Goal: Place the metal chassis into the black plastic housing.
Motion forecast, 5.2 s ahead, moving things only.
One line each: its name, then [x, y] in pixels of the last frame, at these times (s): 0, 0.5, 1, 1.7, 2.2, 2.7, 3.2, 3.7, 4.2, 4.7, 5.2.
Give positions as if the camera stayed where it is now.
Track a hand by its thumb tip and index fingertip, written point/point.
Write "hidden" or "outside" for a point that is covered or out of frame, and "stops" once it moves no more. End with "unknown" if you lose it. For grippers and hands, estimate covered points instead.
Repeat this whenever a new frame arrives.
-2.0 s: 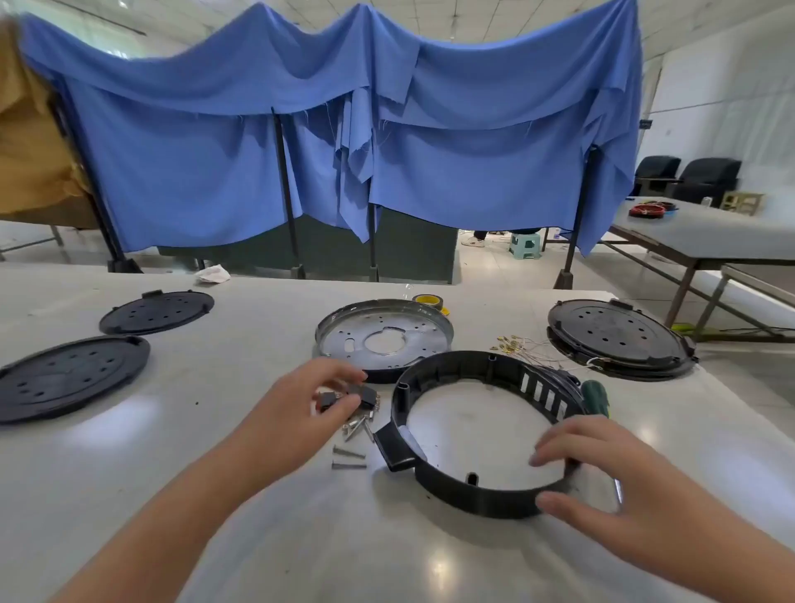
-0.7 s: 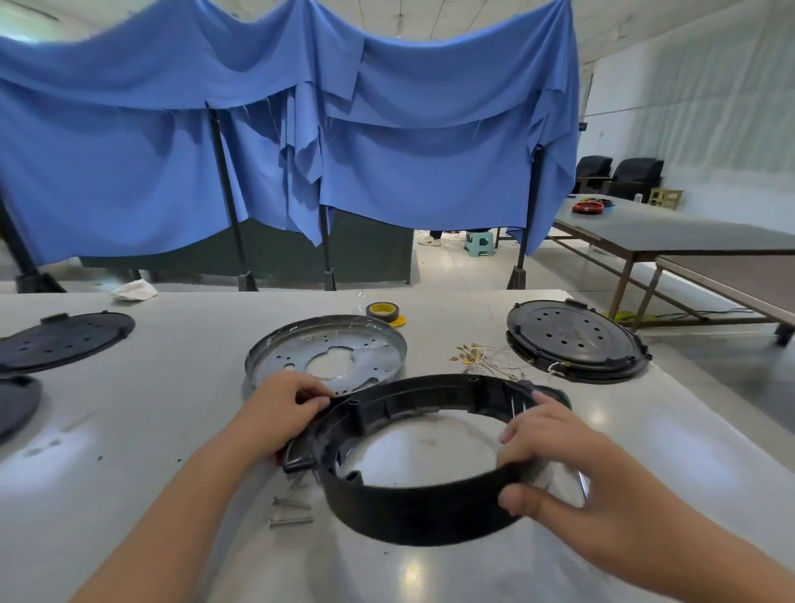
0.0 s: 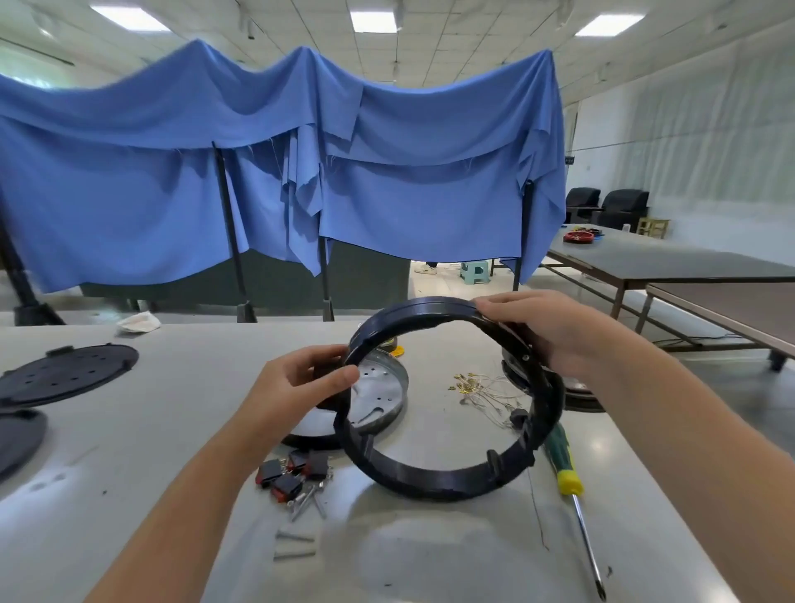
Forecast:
black plastic ring housing: [445, 399] [431, 420] [433, 412] [442, 418] [445, 519] [440, 528] [433, 526] [432, 533] stops
round metal chassis: [348, 395] [348, 395] [348, 395] [348, 395] [348, 395] [348, 395] [348, 395] [330, 397] [383, 354] [430, 389] [438, 382]
left hand: [357, 370]/[355, 350] [343, 348]/[346, 378] [349, 345]/[355, 356] [344, 437]/[342, 415] [354, 580]/[338, 530] [300, 553]/[348, 522] [320, 433]/[333, 431] [330, 417]/[329, 418] [328, 450]/[340, 453] [323, 447]/[333, 461] [361, 470]/[351, 469]
right hand: [469, 307]/[465, 313] [478, 331]/[463, 318] [494, 332]/[480, 314] [523, 393]/[516, 389] [540, 587]/[517, 519] outside/[510, 563] [482, 504]/[480, 537] [483, 494]/[486, 538] [513, 442]/[515, 397] [535, 417]/[531, 406] [531, 434]/[517, 447]

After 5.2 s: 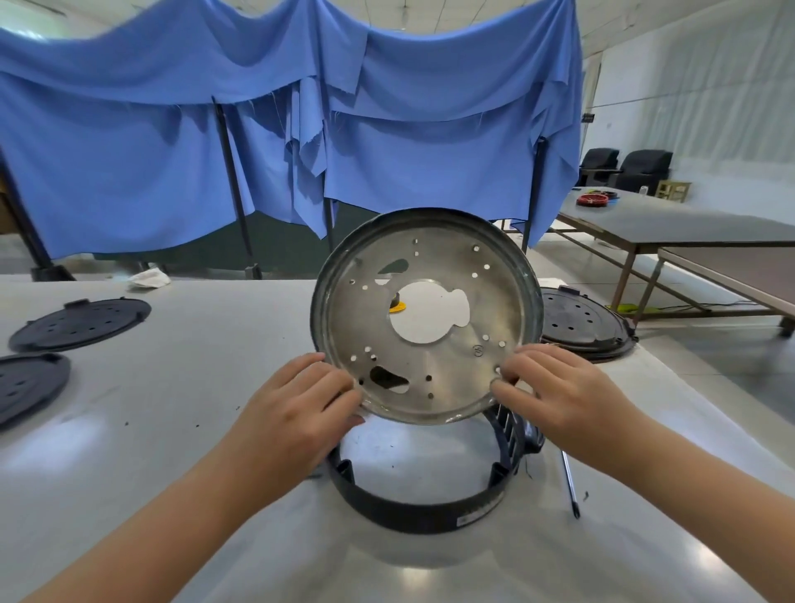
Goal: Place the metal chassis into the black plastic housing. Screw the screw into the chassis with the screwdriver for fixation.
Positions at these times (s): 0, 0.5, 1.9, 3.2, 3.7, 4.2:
round metal chassis: [426, 316] [415, 384] [414, 410] stops
left hand: [357, 402]/[348, 402] [346, 436]/[337, 430] [349, 475]/[342, 462] [330, 363]/[342, 351] [280, 409]/[289, 417] [286, 458]/[292, 458]
right hand: [518, 372]/[504, 385] [500, 425]/[502, 414] [502, 471]/[507, 450] [501, 358]/[490, 341] [527, 375]/[516, 390] [505, 393]/[481, 395]

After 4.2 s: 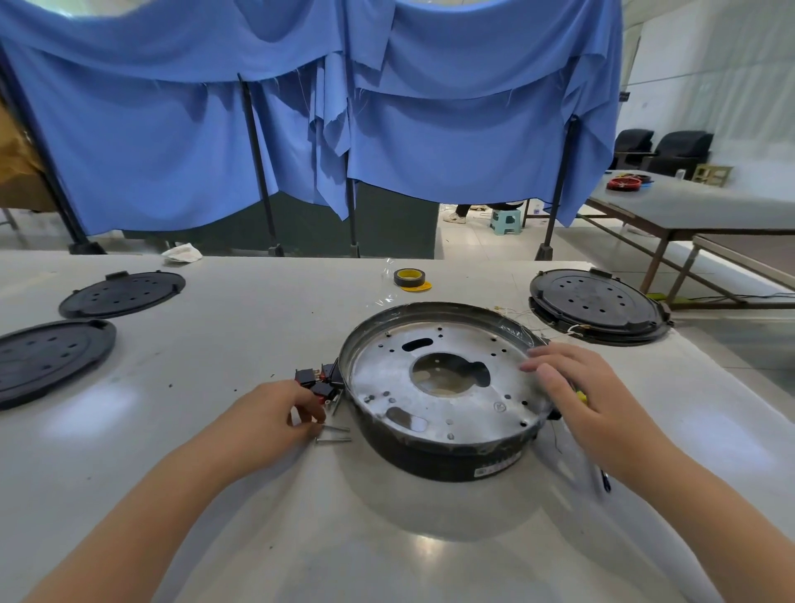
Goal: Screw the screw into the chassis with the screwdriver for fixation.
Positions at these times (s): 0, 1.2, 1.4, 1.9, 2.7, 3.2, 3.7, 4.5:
silver screw: [332, 428] [500, 384] [508, 380] [527, 390] [525, 420] stops
left hand: [320, 423]/[326, 423] [496, 381]/[502, 378] [504, 376]/[510, 373] [490, 394]/[519, 396] [472, 407]/[508, 432] [474, 406]/[512, 434] [473, 408]/[509, 433] [513, 435]/[513, 439]
right hand: [539, 368]/[514, 370] [504, 396]/[503, 381] [506, 396]/[514, 377] [528, 380]/[511, 365] [516, 413]/[525, 402] [512, 415]/[526, 402] stops

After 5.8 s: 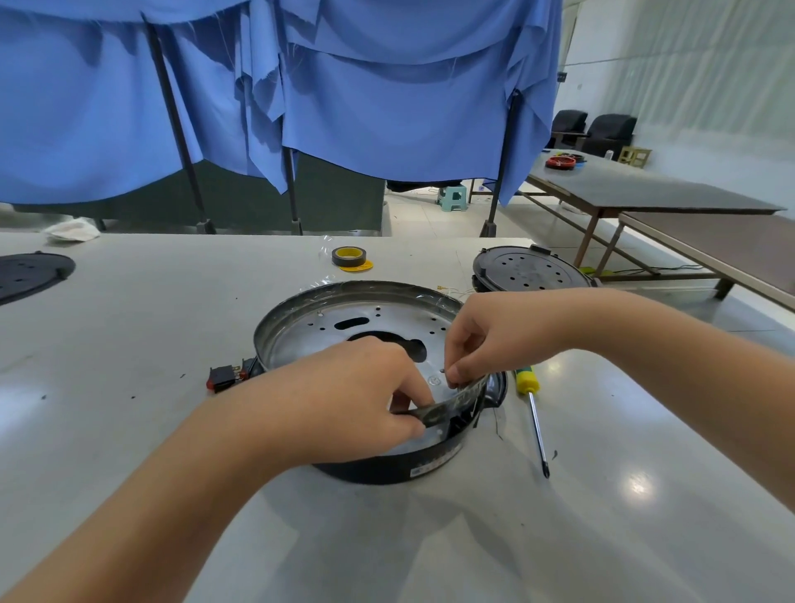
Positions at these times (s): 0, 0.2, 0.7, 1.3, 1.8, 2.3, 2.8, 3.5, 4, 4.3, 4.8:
round metal chassis: [371, 357] [372, 359] [372, 362] [376, 372] stops
green and yellow screwdriver: [528, 385] [528, 385] [528, 385] [528, 385] [528, 385] [528, 385] [539, 372] [528, 361] stops
left hand: [434, 418]/[423, 441] [440, 424]/[430, 444] [438, 436]/[445, 431] [437, 454]/[442, 439] [440, 457]/[439, 438] [453, 408]/[458, 400] [468, 406]/[474, 410] [456, 405]/[478, 409] [468, 404]/[472, 409] [466, 400]/[480, 393] [470, 408]/[471, 410]
right hand: [439, 375]/[443, 387] [440, 379]/[446, 391] [443, 390]/[444, 397] [441, 418]/[452, 408] [424, 398]/[473, 397] [506, 356]/[538, 360] [515, 351]/[515, 339] [480, 356]/[492, 333] [488, 355]/[502, 358] stops

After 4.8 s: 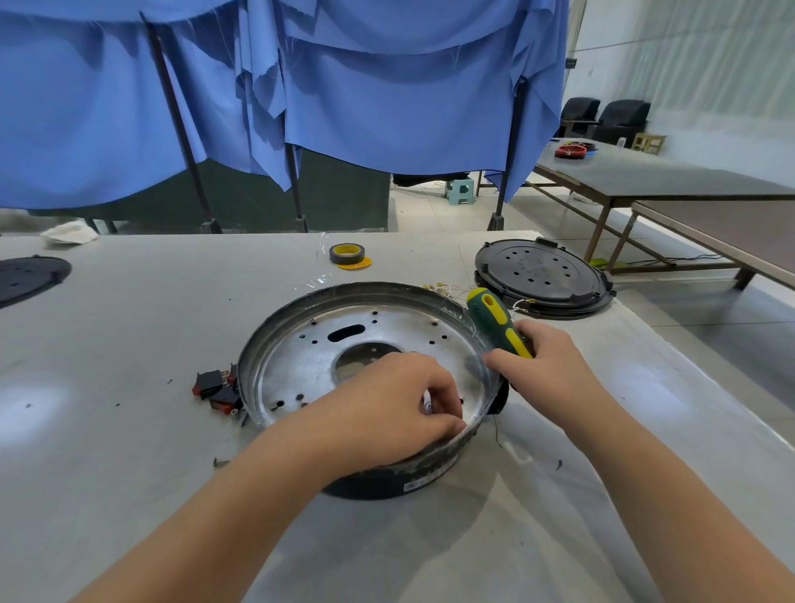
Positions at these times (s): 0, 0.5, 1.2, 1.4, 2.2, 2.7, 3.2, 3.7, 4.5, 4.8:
green and yellow screwdriver: [529, 367] [541, 305] [523, 279] [501, 304] [451, 300] [447, 308] stops
left hand: [466, 415]/[468, 418] [448, 412]/[451, 392] [452, 431]/[455, 408] [451, 430]/[455, 407] [450, 424]/[454, 408] [490, 383]/[480, 384] [474, 376]/[493, 364] [462, 364]/[483, 363] [494, 379]/[488, 363] [476, 373]/[483, 362]
right hand: [488, 355]/[501, 357] [537, 246]/[499, 246] [548, 200]/[516, 212] [516, 235]/[497, 243] [475, 275]/[459, 245] [404, 311]/[454, 282] [469, 315]/[451, 254] [470, 288]/[451, 238] [473, 297]/[452, 240] [457, 281]/[447, 233]

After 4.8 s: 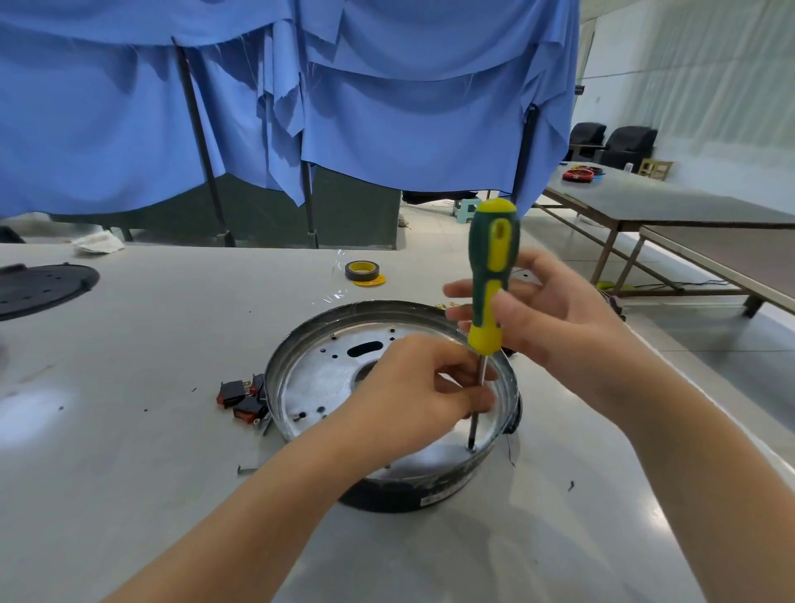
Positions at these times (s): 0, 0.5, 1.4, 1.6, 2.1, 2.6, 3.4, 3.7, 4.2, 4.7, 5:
green and yellow screwdriver: [484, 339] [485, 343] [513, 340] [503, 336] [488, 337] [479, 332] [494, 336] [487, 338] [484, 334] [492, 339] [492, 338]
left hand: [494, 393]/[501, 382] [512, 406]/[494, 386] [517, 401]/[500, 390] [518, 406]/[498, 389] [489, 390]/[501, 396] [500, 390]/[486, 387] [507, 388]/[498, 372] [497, 385]/[498, 378] [485, 376]/[500, 378] [492, 388]/[503, 391] [487, 388]/[502, 387]
right hand: [482, 306]/[471, 260] [478, 346]/[468, 303] [455, 330]/[497, 314] [442, 327]/[482, 285] [490, 332]/[446, 283] [437, 330]/[452, 273] [459, 343]/[468, 285] [485, 328]/[457, 283] [486, 309]/[463, 261] [470, 328]/[474, 278] [497, 328]/[461, 277]

